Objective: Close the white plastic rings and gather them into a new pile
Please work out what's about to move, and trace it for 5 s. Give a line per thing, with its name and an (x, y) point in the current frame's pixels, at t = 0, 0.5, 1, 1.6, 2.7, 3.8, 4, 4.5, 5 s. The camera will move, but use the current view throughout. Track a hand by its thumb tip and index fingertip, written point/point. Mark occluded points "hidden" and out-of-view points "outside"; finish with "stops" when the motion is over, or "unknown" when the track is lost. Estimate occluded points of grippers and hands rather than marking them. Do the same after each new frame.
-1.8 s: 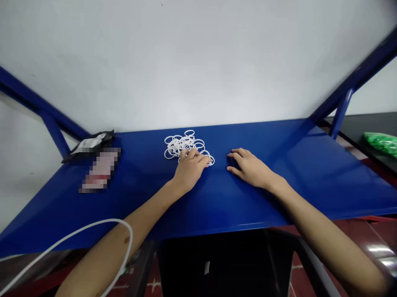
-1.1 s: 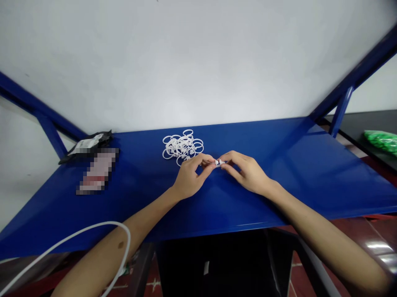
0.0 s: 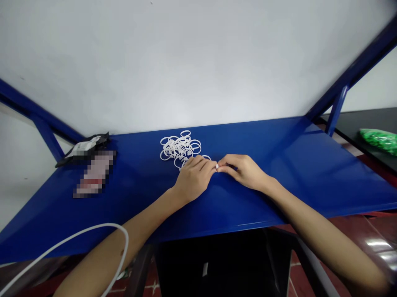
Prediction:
white plastic ring: (216, 167) (249, 147) stops
white plastic ring: (205, 160) (209, 163) (213, 165) (213, 168) (243, 150) stops
white plastic ring: hidden hidden hidden hidden (209, 157) (213, 170) (215, 173) (216, 175) (245, 147)
white plastic ring: hidden hidden hidden hidden (200, 149) (200, 149) (200, 149) (200, 149) (207, 162)
left hand: (215, 169)/(217, 166) (210, 168)/(209, 169) (214, 169)/(216, 163) (211, 165)/(214, 163) (206, 161)/(208, 163) (213, 167)/(213, 169) (213, 171)/(213, 175) (214, 172)/(213, 176) (209, 167)/(214, 165)
right hand: (219, 169)/(218, 169) (248, 143)/(253, 142) (217, 165)/(217, 166) (216, 167)/(217, 170) (237, 148)/(238, 145) (216, 170)/(217, 171) (217, 172)/(218, 175) (218, 174)/(217, 177) (243, 145)/(247, 142)

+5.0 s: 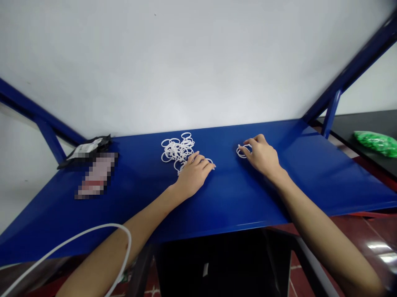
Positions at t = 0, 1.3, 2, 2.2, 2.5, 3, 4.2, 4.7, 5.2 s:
white plastic ring: (207, 163) (215, 169) (237, 154) hidden hidden hidden hidden hidden hidden
white plastic ring: hidden hidden hidden hidden (183, 171) (185, 171) (213, 172) (215, 179) (235, 151)
left hand: (209, 168)/(214, 166) (211, 168)/(213, 168) (197, 170)/(193, 167) (195, 167)/(191, 169) (182, 165)/(188, 166) (190, 166)/(188, 168) (210, 170)/(210, 171) (212, 178)/(212, 182) (201, 172)/(195, 165)
right hand: (242, 146)/(246, 144) (217, 169)/(217, 172) (228, 157)/(231, 153) (223, 164)/(224, 160) (220, 169)/(220, 165) (219, 171)/(219, 168) (214, 173)/(213, 174) (216, 181)/(214, 187) (231, 153)/(234, 154)

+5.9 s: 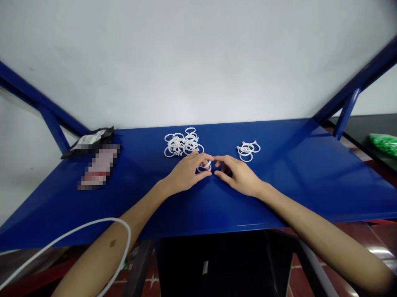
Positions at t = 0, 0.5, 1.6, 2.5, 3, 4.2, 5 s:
white plastic ring: (205, 166) (212, 163) (215, 167) (214, 172) (249, 145) hidden hidden
white plastic ring: hidden hidden hidden hidden (208, 166) (216, 168) (213, 174)
left hand: (209, 170)/(213, 161) (206, 169)/(214, 164) (214, 164)/(213, 164) (213, 167)/(213, 171) (208, 172)/(207, 174) (215, 168)/(213, 169) (213, 173)/(210, 178)
right hand: (216, 172)/(212, 158) (217, 169)/(214, 167) (221, 168)/(218, 165) (219, 174)/(216, 176) (249, 142)/(252, 139) (220, 169)/(217, 170) (218, 177)/(219, 181)

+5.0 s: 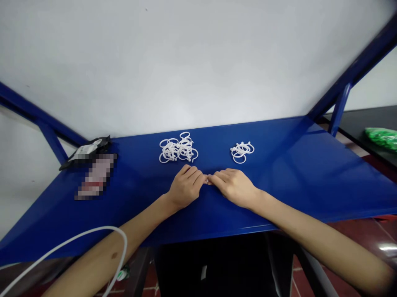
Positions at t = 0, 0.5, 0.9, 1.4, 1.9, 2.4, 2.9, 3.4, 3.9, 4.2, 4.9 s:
white plastic ring: (207, 178) (243, 143) hidden hidden hidden hidden hidden hidden hidden hidden hidden
white plastic ring: hidden hidden hidden (202, 174) (207, 168) (209, 177) (245, 139) hidden hidden hidden hidden
white plastic ring: hidden hidden hidden hidden hidden hidden hidden (198, 158) (208, 168) (209, 173) (242, 141)
left hand: (206, 177)/(205, 182) (185, 159)/(192, 154) (191, 159)/(192, 160) (205, 166)/(204, 170) (203, 164)/(204, 165) (206, 172)/(208, 179) (191, 161)/(191, 160) (197, 163)/(199, 165) (205, 167)/(207, 167) (206, 170)/(207, 174) (226, 198)/(226, 192)
right hand: (211, 180)/(214, 184) (240, 145)/(243, 144) (223, 158)/(224, 154) (208, 177)/(206, 170) (211, 169)/(212, 166) (211, 177)/(212, 181) (241, 141)/(243, 142) (220, 161)/(216, 156) (213, 170)/(211, 170) (212, 172)/(211, 174) (240, 144)/(241, 142)

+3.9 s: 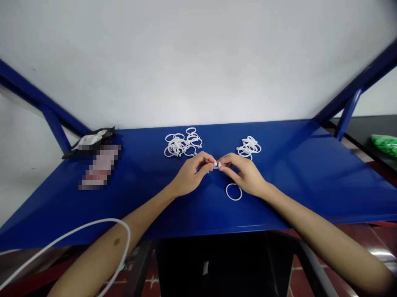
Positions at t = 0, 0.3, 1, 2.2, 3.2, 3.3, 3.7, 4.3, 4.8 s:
white plastic ring: (216, 165) (217, 170) (250, 140) hidden hidden hidden hidden hidden hidden
white plastic ring: (234, 191) (234, 191) (235, 191) (218, 171) (250, 146) hidden hidden hidden hidden
white plastic ring: hidden hidden hidden hidden (196, 149) (203, 153) (218, 165) (218, 170) (247, 147)
left hand: (213, 164)/(214, 164) (213, 166)/(214, 171) (232, 196)/(231, 190) (215, 169)/(215, 172) (198, 155)/(198, 157) (204, 158)/(205, 160) (214, 164)/(216, 167) (215, 167)/(217, 170) (200, 155)/(204, 151)
right hand: (221, 167)/(219, 166) (220, 169)/(218, 171) (247, 142)/(248, 141) (220, 169)/(221, 172) (246, 145)/(248, 143) (240, 148)/(241, 145) (220, 166)/(220, 167) (218, 170)/(219, 173) (244, 146)/(244, 143)

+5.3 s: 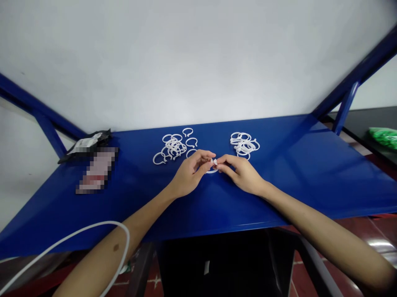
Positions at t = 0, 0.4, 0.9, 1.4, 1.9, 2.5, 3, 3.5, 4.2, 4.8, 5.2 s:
white plastic ring: (212, 166) (214, 170) (218, 159) (232, 147) (228, 147) hidden hidden hidden hidden hidden hidden
white plastic ring: (192, 154) (192, 154) (197, 155) (203, 156) (214, 167) (225, 151) hidden hidden hidden hidden hidden
white plastic ring: (192, 143) (192, 143) (192, 143) (192, 143) (192, 143) (192, 143) (203, 155) (214, 166) (236, 142) hidden hidden
white plastic ring: (187, 132) (187, 132) (187, 132) (187, 132) (187, 132) (187, 132) (187, 132) (187, 132) (203, 149) (220, 167) (215, 164)
left hand: (212, 163)/(215, 158) (211, 167)/(212, 170) (209, 165)/(208, 160) (203, 159)/(205, 162) (210, 165)/(212, 168) (206, 156)/(208, 147) (202, 159)/(203, 162) (210, 163)/(213, 166) (192, 138)/(193, 135) (216, 164)/(215, 171) (211, 165)/(211, 164)
right hand: (217, 165)/(214, 167) (217, 169)/(216, 174) (218, 164)/(219, 166) (233, 150)/(231, 147) (217, 165)/(217, 170) (223, 156)/(222, 157) (232, 150)/(228, 146) (217, 165)/(219, 168) (236, 144)/(233, 142) (220, 164)/(217, 166) (217, 164)/(219, 163)

